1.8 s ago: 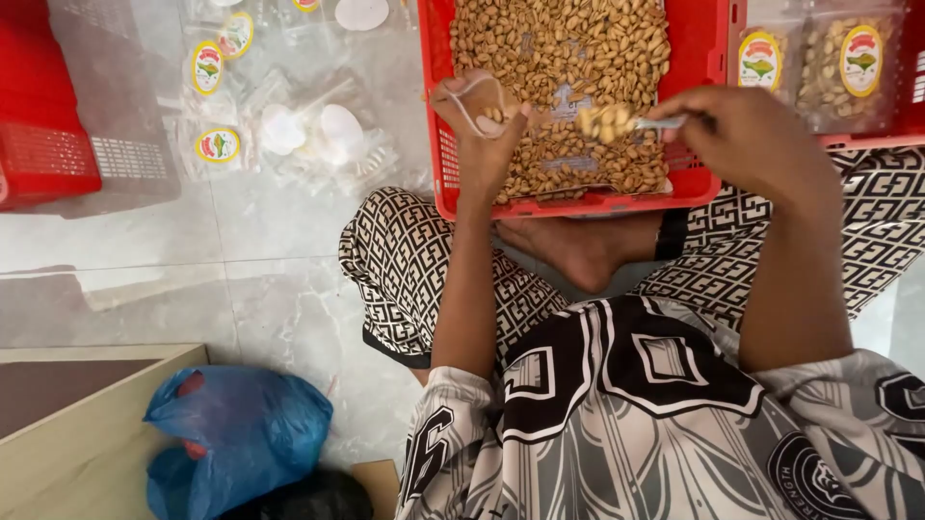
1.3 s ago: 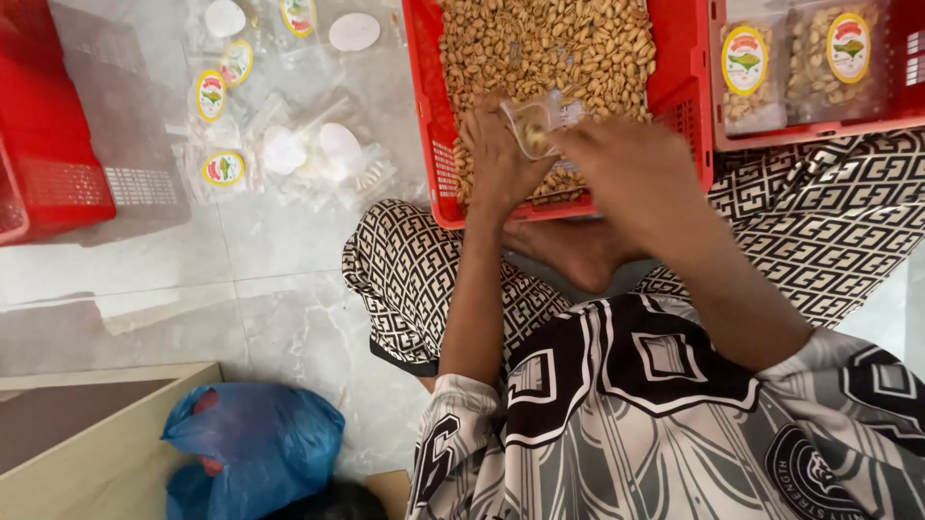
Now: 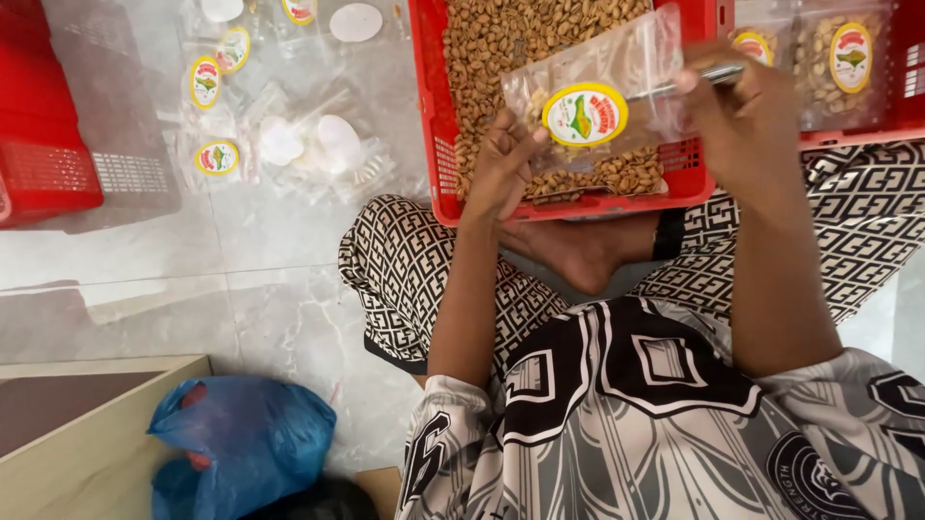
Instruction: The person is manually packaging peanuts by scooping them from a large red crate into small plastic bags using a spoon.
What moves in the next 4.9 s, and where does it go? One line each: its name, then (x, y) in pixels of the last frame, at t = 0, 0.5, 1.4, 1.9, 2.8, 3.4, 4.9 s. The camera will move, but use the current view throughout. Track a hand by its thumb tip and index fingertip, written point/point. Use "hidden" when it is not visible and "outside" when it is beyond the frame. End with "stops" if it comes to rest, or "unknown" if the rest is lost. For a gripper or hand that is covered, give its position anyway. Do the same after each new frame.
metal spoon: (665, 90) (668, 93) (593, 122) (562, 164) (731, 49) (667, 59) (604, 123)
clear zip bag with yellow oval label: (596, 95) (593, 94) (511, 78) (515, 77) (542, 80) (558, 84) (494, 72)
left hand: (544, 135)/(515, 137) (538, 133)/(522, 105) (472, 112)/(486, 93) (475, 112)/(488, 95) (496, 115)/(489, 96) (507, 116)/(501, 107) (459, 119)/(459, 133)
right hand: (683, 75)/(677, 100) (678, 70)/(679, 72) (612, 128)/(599, 125) (572, 176)/(557, 163) (819, 64)/(775, 46) (720, 82)/(679, 50) (641, 125)/(616, 122)

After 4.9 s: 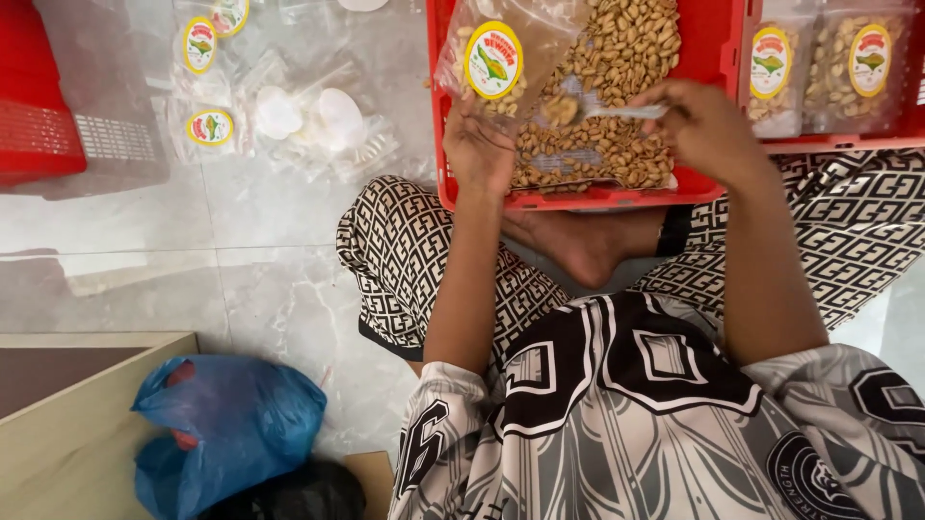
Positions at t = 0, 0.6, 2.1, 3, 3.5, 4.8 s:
metal spoon: (622, 111) (708, 29) (658, 70) (645, 131) hidden hidden
clear zip bag with yellow oval label: (510, 51) (555, 61) (524, 52) (532, 51) (628, 82) (651, 83)
left hand: (470, 99)/(469, 114) (505, 99)/(486, 74) (484, 97)/(471, 70) (496, 97)/(481, 68) (580, 124)/(551, 73) (594, 117)/(569, 66)
right hand: (660, 115)/(634, 111) (760, 46)/(732, 20) (719, 80)/(684, 72) (670, 139)/(650, 139) (672, 81)/(677, 45) (689, 70)/(706, 33)

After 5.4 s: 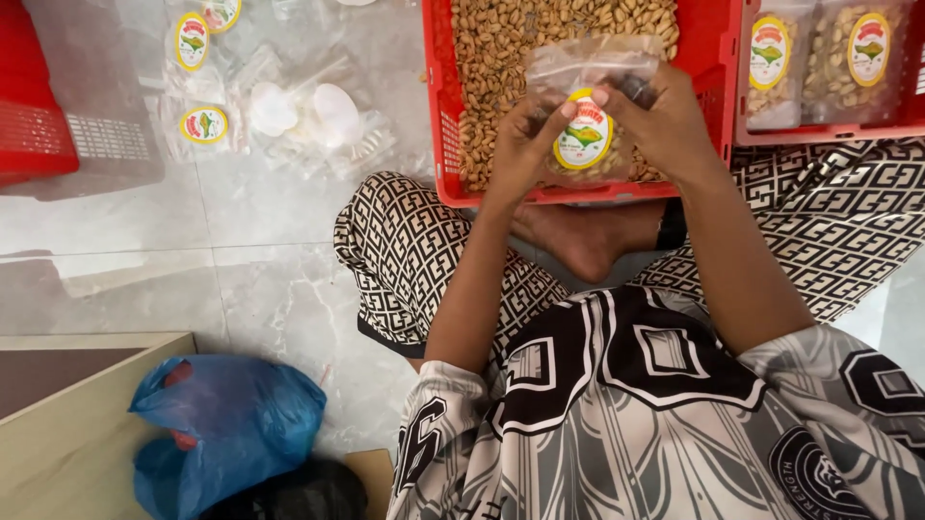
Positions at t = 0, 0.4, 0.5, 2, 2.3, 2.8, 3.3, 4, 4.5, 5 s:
clear zip bag with yellow oval label: (590, 113) (579, 113) (580, 113) (604, 98) (613, 96) (614, 102) (602, 92) (603, 96) (583, 96) (599, 105)
left hand: (570, 113)/(574, 105) (567, 111)/(563, 110) (568, 110)/(564, 115) (604, 132)/(586, 99) (603, 117)/(579, 91) (617, 115)/(599, 77) (599, 130)/(575, 74) (608, 128)/(589, 86) (575, 110)/(579, 77) (562, 116)/(576, 82)
right hand: (592, 92)/(596, 91) (580, 127)/(584, 145) (578, 130)/(604, 155) (597, 127)/(595, 104) (602, 115)/(598, 107) (610, 103)/(600, 101) (609, 123)/(608, 112) (603, 124)/(602, 92) (634, 94)/(699, 27) (623, 121)/(623, 107)

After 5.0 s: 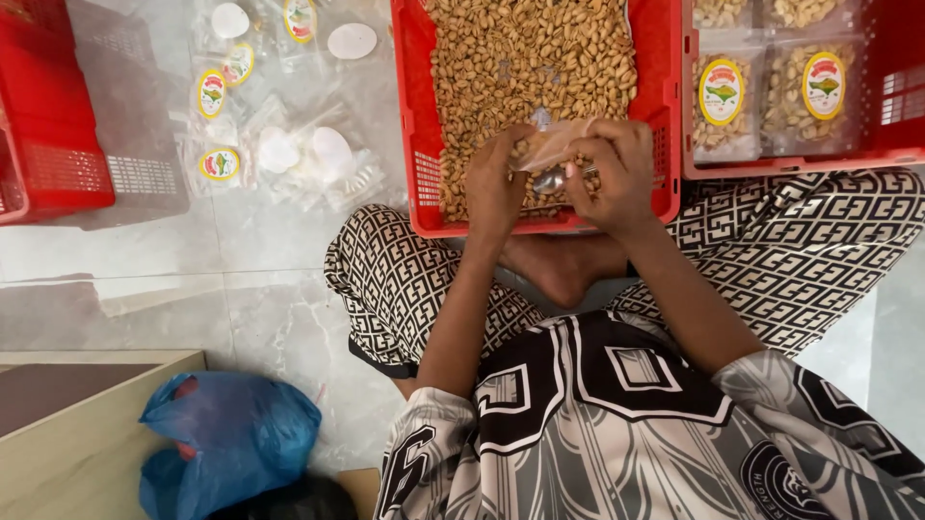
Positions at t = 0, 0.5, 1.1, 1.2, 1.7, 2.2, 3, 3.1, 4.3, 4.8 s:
metal spoon: (572, 172) (572, 172) (560, 181) (552, 182) (511, 195) (566, 134) (575, 143) (545, 180) (528, 110) (576, 185)
clear zip bag with yellow oval label: (549, 147) (537, 148) (499, 123) (493, 118) (489, 119) (517, 128) (499, 127) (490, 129) (519, 140) (530, 152)
left hand: (523, 156)/(530, 127) (519, 159)/(533, 132) (502, 149)/(487, 124) (496, 147)/(481, 123) (498, 147)/(478, 124) (511, 156)/(503, 127) (508, 151)/(495, 126) (505, 150)/(487, 125) (518, 160)/(513, 146) (519, 171)/(509, 140)
right hand: (566, 163)/(568, 150) (555, 169)/(567, 173) (603, 168)/(600, 175) (594, 175)/(588, 178) (549, 192)/(541, 192) (644, 113)/(623, 111) (643, 154)/(611, 128) (599, 185)/(591, 173) (622, 102)/(587, 87) (593, 149)/(586, 136)

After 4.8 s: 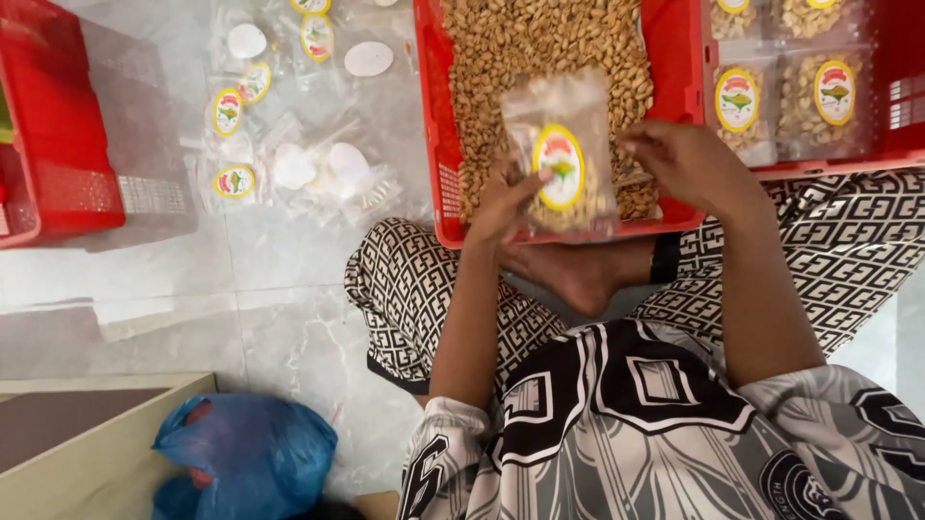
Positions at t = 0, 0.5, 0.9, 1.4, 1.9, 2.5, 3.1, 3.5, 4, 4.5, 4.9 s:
clear zip bag with yellow oval label: (559, 156) (565, 182) (567, 165) (567, 171) (571, 174) (572, 179) (575, 188) stops
left hand: (550, 174)/(535, 144) (562, 152)/(566, 161) (564, 137)/(567, 153) (549, 140)/(557, 162) (537, 140)/(548, 155) (545, 141)/(556, 142) (565, 150)/(557, 144) (561, 143)/(560, 138) (545, 141)/(553, 147) (534, 150)/(530, 158) (534, 148)/(529, 151)
right hand: (628, 150)/(617, 138) (560, 165)/(554, 150) (567, 118)/(564, 145) (594, 128)/(597, 163) (595, 127)/(585, 165) (577, 125)/(577, 142) (564, 140)/(570, 144) (572, 134)/(578, 137) (585, 128)/(585, 139) (598, 120)/(590, 136) (587, 127)/(579, 140)

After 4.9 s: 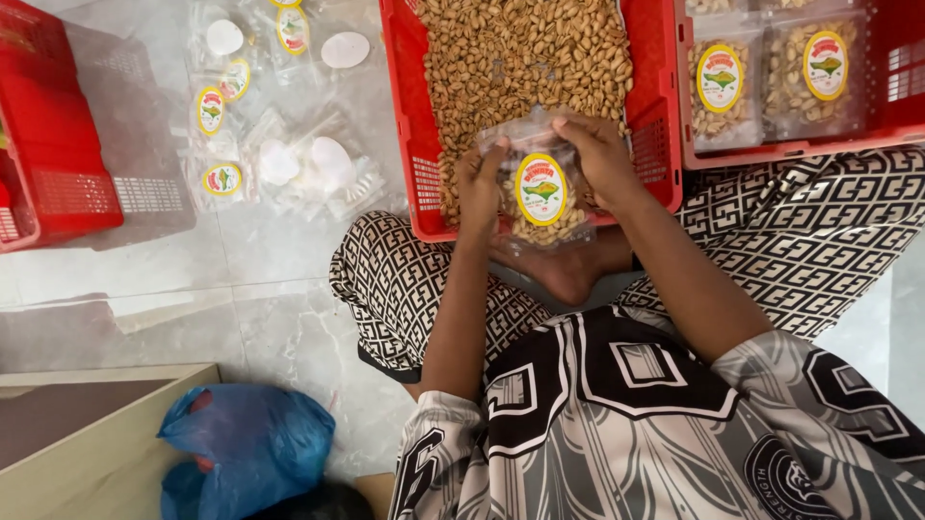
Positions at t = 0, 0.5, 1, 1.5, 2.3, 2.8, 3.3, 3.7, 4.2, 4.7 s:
clear zip bag with yellow oval label: (541, 183) (530, 140) (533, 147) (538, 159) (539, 167) (526, 124) (532, 125) (534, 136) (534, 150) (537, 158)
left hand: (503, 142)/(501, 144) (529, 143)/(517, 153) (535, 141)/(523, 147) (531, 141)/(524, 156) (531, 137)/(535, 162) (543, 148)/(518, 154) (514, 135)/(514, 128) (526, 148)/(518, 129) (533, 139)/(531, 149) (539, 139)/(537, 156)
right hand: (550, 120)/(544, 133) (529, 143)/(545, 152) (526, 152)/(526, 156) (536, 139)/(532, 159) (538, 136)/(533, 157) (522, 141)/(542, 158) (526, 150)/(533, 165) (538, 143)/(531, 154) (537, 144)/(529, 157) (540, 148)/(536, 150)

